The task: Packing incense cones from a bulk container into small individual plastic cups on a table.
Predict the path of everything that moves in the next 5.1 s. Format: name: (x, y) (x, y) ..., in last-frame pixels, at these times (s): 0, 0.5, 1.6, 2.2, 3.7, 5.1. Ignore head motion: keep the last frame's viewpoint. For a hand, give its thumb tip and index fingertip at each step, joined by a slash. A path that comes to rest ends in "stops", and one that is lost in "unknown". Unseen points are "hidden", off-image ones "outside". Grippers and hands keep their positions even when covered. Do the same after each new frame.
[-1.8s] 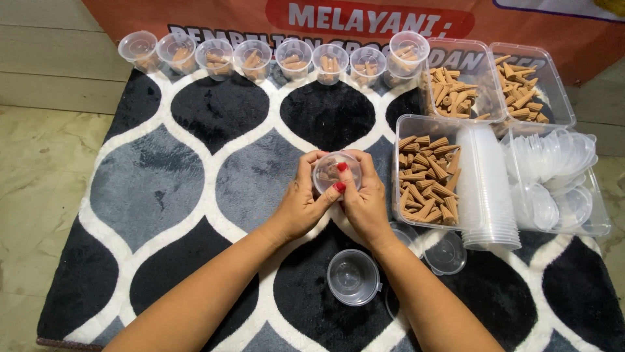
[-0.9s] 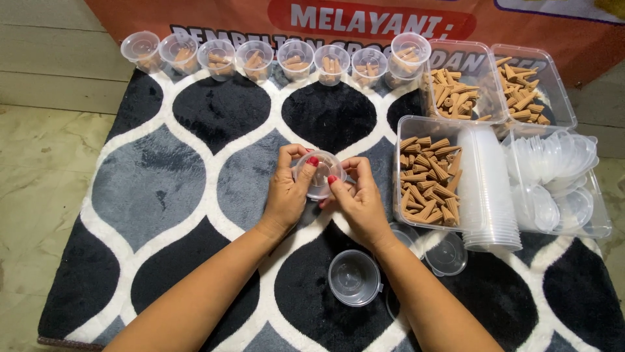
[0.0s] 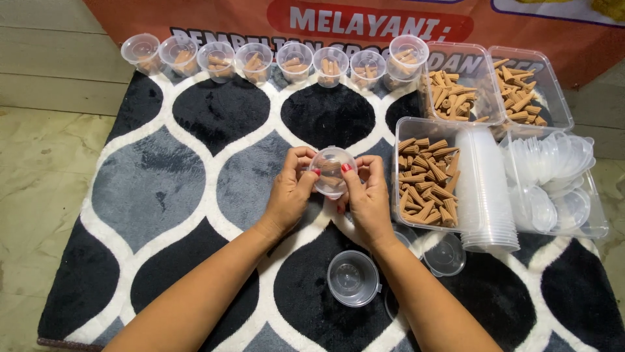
lidded clear plastic cup of incense cones: (332, 172) (331, 174) (393, 114) (419, 100) (403, 103) (403, 103)
small clear plastic cup: (353, 279) (353, 279) (353, 279) (353, 279) (329, 226) (345, 179)
left hand: (317, 171)/(315, 158) (322, 178)/(326, 153) (386, 139)/(370, 105) (386, 118)/(387, 99) (291, 131)/(328, 137) (352, 205)/(350, 155)
right hand: (347, 164)/(352, 166) (336, 175)/(347, 158) (330, 191)/(333, 174) (340, 189)/(342, 174) (327, 215)/(320, 202) (422, 186)/(413, 198)

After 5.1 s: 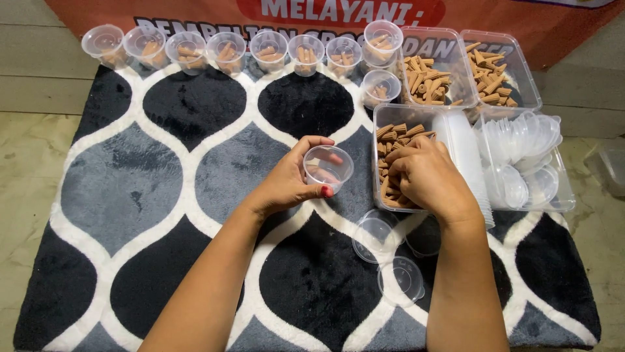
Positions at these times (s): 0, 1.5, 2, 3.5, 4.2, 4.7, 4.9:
small clear plastic cup: (326, 168) (338, 182) stops
left hand: (334, 194)/(330, 143) (344, 210)/(349, 161) (343, 210)/(348, 160) (343, 210)/(350, 160) (346, 214)/(352, 162) stops
right hand: (401, 171)/(393, 184) (349, 195)/(349, 203) (430, 183)/(423, 180) (350, 187)/(348, 196) (398, 169)/(385, 176) (419, 172)/(413, 177) (418, 169)/(410, 173)

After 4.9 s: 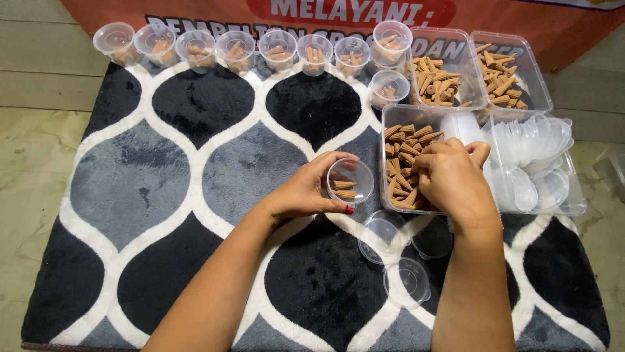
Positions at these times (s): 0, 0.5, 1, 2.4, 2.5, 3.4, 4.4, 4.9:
right hand: (426, 170)/(418, 174) (427, 170)/(422, 179) (424, 170)/(420, 179) (442, 177)/(426, 183) (447, 183)/(427, 192) (416, 177)/(408, 184) (352, 188)/(346, 196) (406, 172)/(391, 181)

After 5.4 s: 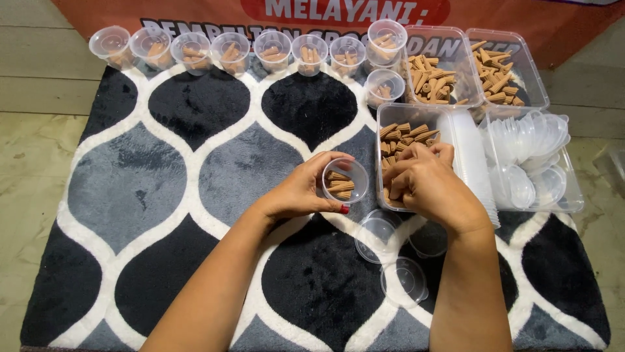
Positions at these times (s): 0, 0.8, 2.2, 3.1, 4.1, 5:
small clear plastic cup: (344, 181) (343, 179) (342, 180) (304, 141) (308, 137) (299, 136)
round clear plastic lid: (403, 282) (403, 282) (403, 282) (302, 137) (307, 130) (298, 133)
left hand: (352, 215)/(355, 161) (350, 215)/(354, 161) (342, 210)/(350, 160) (311, 153)/(296, 122) (318, 151)/(294, 120) (292, 125)/(292, 113)
right hand: (404, 194)/(394, 208) (416, 179)/(406, 189) (405, 285)/(413, 260) (286, 153)/(310, 127) (285, 147)/(315, 131) (303, 139)/(309, 117)

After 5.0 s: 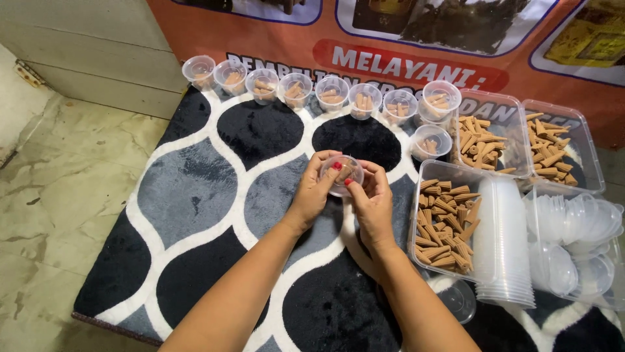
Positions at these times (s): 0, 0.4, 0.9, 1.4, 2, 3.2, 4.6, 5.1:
left hand: (338, 165)/(339, 154) (341, 165)/(341, 153) (345, 167)/(343, 156) (345, 169)/(329, 156) (341, 176)/(332, 154) stops
right hand: (345, 180)/(354, 161) (355, 170)/(357, 161) (356, 170)/(358, 165) (360, 171)/(362, 166) (349, 180)/(366, 165) (351, 175)/(367, 169) (351, 174)/(366, 164) (349, 175)/(365, 163)

